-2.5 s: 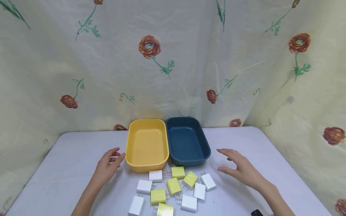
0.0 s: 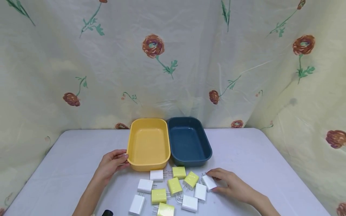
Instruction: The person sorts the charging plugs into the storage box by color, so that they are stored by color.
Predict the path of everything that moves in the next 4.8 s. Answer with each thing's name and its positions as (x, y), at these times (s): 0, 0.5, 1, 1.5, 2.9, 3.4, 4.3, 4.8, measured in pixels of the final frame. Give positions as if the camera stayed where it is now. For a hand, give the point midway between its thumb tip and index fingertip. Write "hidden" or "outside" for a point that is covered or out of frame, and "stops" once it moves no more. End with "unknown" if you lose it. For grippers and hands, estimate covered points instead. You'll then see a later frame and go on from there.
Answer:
white charging plug: (209, 182) (209, 182) (210, 180) (210, 178) (192, 170) (183, 166) (164, 156) (155, 153)
right hand: (210, 177) (210, 177) (212, 176) (212, 174) (195, 165) (186, 163) (168, 154) (160, 150)

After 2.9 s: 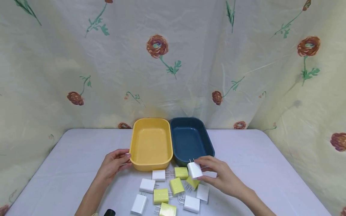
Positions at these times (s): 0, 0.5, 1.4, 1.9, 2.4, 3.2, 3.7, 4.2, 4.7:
white charging plug: (195, 170) (185, 166) (166, 157) (158, 152) (150, 152) (144, 153) (143, 156) stops
right hand: (197, 165) (189, 163) (171, 154) (163, 150) (155, 149) (150, 151) (148, 153) (149, 151) (152, 151)

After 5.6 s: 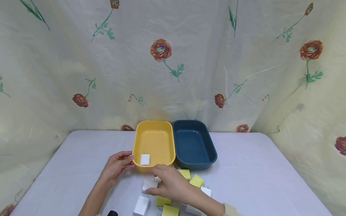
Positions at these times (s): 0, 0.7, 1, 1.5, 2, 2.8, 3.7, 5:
white charging plug: (141, 206) (141, 206) (141, 206) (141, 206) (142, 206) (149, 199) (154, 186) (155, 160)
right hand: (150, 177) (149, 198) (148, 199) (147, 200) (146, 200) (153, 193) (158, 180) (161, 157)

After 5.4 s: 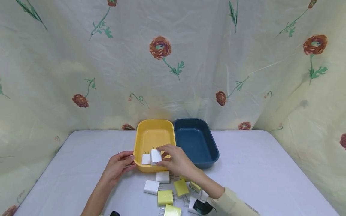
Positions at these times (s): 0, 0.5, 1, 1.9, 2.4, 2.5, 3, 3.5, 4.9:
right hand: (162, 154) (161, 152) (162, 153) (162, 154) (164, 152) (165, 152) (173, 156) (188, 169) (194, 202)

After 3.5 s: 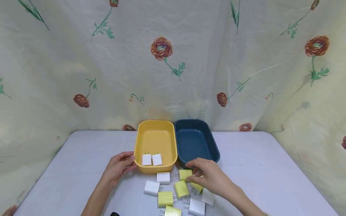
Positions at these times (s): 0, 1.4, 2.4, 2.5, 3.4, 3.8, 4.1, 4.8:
white charging plug: (197, 207) (197, 207) (196, 210) (194, 208) (187, 183) (181, 169) (178, 163) (172, 155)
right hand: (189, 170) (194, 203) (195, 203) (193, 200) (188, 179) (183, 166) (180, 160) (174, 152)

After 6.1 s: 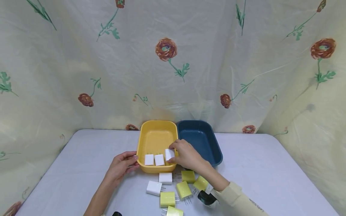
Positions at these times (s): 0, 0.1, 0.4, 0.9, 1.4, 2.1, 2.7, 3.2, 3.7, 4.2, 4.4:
right hand: (173, 153) (173, 153) (172, 153) (174, 153) (167, 166) (156, 185) (158, 185) (154, 185) (154, 181) (160, 178) (161, 178)

